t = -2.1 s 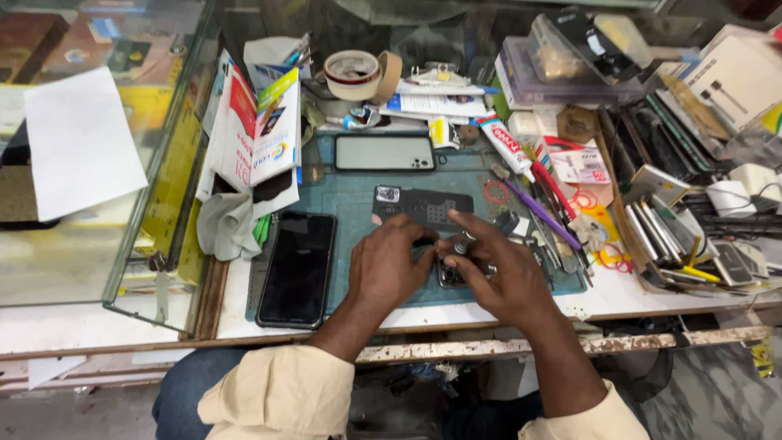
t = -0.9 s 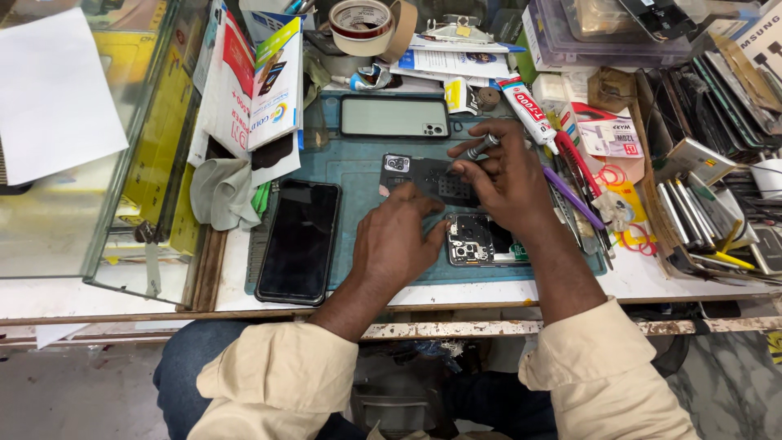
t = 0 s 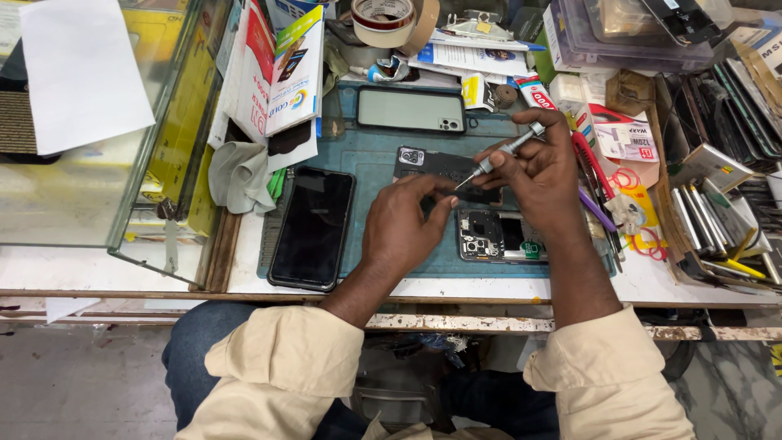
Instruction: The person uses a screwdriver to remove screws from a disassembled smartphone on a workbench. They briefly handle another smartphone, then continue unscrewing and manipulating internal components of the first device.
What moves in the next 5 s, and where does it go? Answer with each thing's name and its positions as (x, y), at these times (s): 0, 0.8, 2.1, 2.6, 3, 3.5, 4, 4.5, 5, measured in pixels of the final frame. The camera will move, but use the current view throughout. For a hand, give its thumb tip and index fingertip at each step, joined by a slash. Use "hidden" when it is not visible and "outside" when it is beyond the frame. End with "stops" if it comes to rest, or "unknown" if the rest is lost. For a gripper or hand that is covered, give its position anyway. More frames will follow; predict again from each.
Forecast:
silver precision screwdriver: (501, 154) (495, 160) (621, 218) (610, 218) (595, 212) (595, 215) stops
left hand: (452, 203)/(451, 192) (451, 201)/(449, 200) (469, 260)/(459, 198) stops
right hand: (494, 153)/(517, 119) (485, 171)/(502, 123) (602, 217)/(650, 193) (594, 218)/(639, 190) (582, 227)/(616, 184) (580, 218)/(610, 187) (576, 227)/(612, 186) stops

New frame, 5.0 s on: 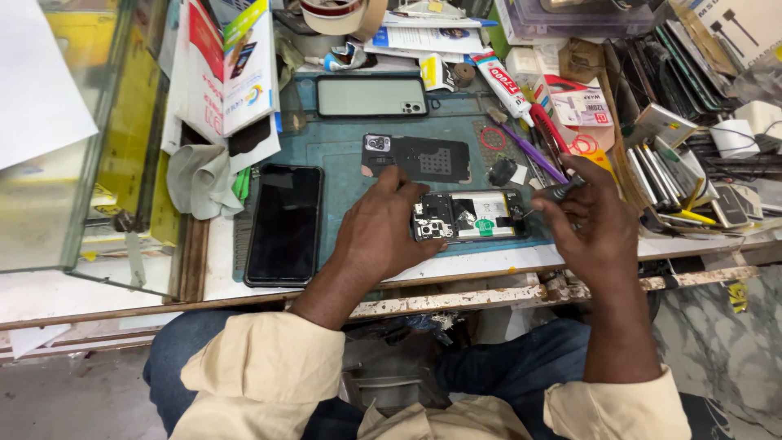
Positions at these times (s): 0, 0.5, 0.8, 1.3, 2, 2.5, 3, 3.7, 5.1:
silver precision screwdriver: (553, 193) (458, 125) (439, 123) (504, 186) (506, 196) (506, 203) (499, 205) stops
left hand: (438, 247)/(422, 188) (441, 250)/(425, 189) (439, 250)/(425, 188) (452, 214)/(436, 191) (447, 217)/(441, 214) (443, 197)/(433, 217) (445, 200)/(434, 220) (442, 193)/(430, 212) (451, 197)/(438, 209)
right hand: (541, 200)/(572, 153) (443, 140)/(463, 97) (426, 136)/(442, 96) (492, 187)/(533, 148) (493, 198)/(536, 159) (494, 208)/(537, 176) (483, 210)/(525, 184) stops

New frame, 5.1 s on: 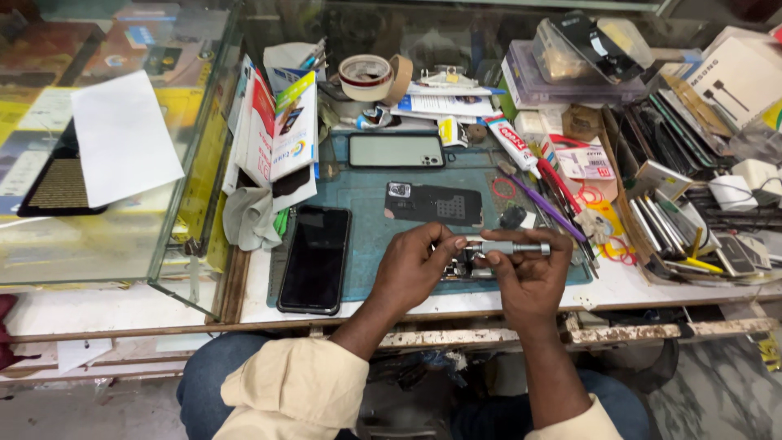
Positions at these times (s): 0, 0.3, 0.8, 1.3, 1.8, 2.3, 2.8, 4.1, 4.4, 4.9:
silver precision screwdriver: (506, 248) (566, 234) (570, 224) (553, 219) (558, 220) (559, 222) (565, 218) (461, 174) (461, 176) (477, 189)
left hand: (464, 240)/(453, 250) (475, 264)/(456, 234) (471, 285)/(458, 236) (469, 285)/(459, 238) (469, 285)/(460, 239) (469, 284)/(460, 239) (472, 285)/(463, 239) (461, 273)/(448, 237) (460, 270)/(445, 236) (440, 226)/(429, 223)
right hand: (494, 252)/(529, 229) (553, 235)/(603, 214) (556, 228)/(586, 197) (535, 223)/(560, 190) (536, 227)/(565, 189) (535, 223)/(561, 187) (542, 229)/(572, 187) (446, 187)/(457, 149) (447, 189)/(460, 151) (464, 198)/(489, 158)

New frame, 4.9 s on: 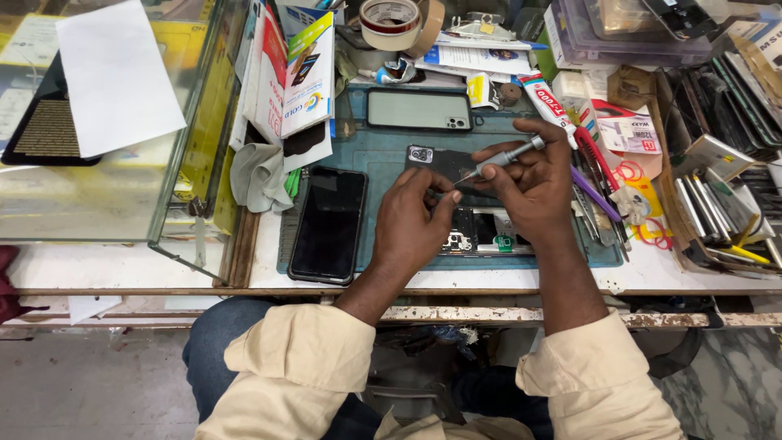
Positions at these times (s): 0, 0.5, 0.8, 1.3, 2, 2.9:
silver precision screwdriver: (502, 159) (502, 164) (501, 165) (502, 167) (598, 185) (564, 188)
left hand: (457, 197)/(446, 193) (451, 199)/(449, 199) (450, 199)/(448, 201) (452, 202)/(451, 204) (484, 256)/(474, 203) (484, 254)/(474, 207)
right hand: (487, 168)/(519, 124) (487, 173)/(517, 125) (487, 173)/(515, 125) (484, 176)/(513, 127) (580, 189)/(619, 147) (547, 195)/(576, 156)

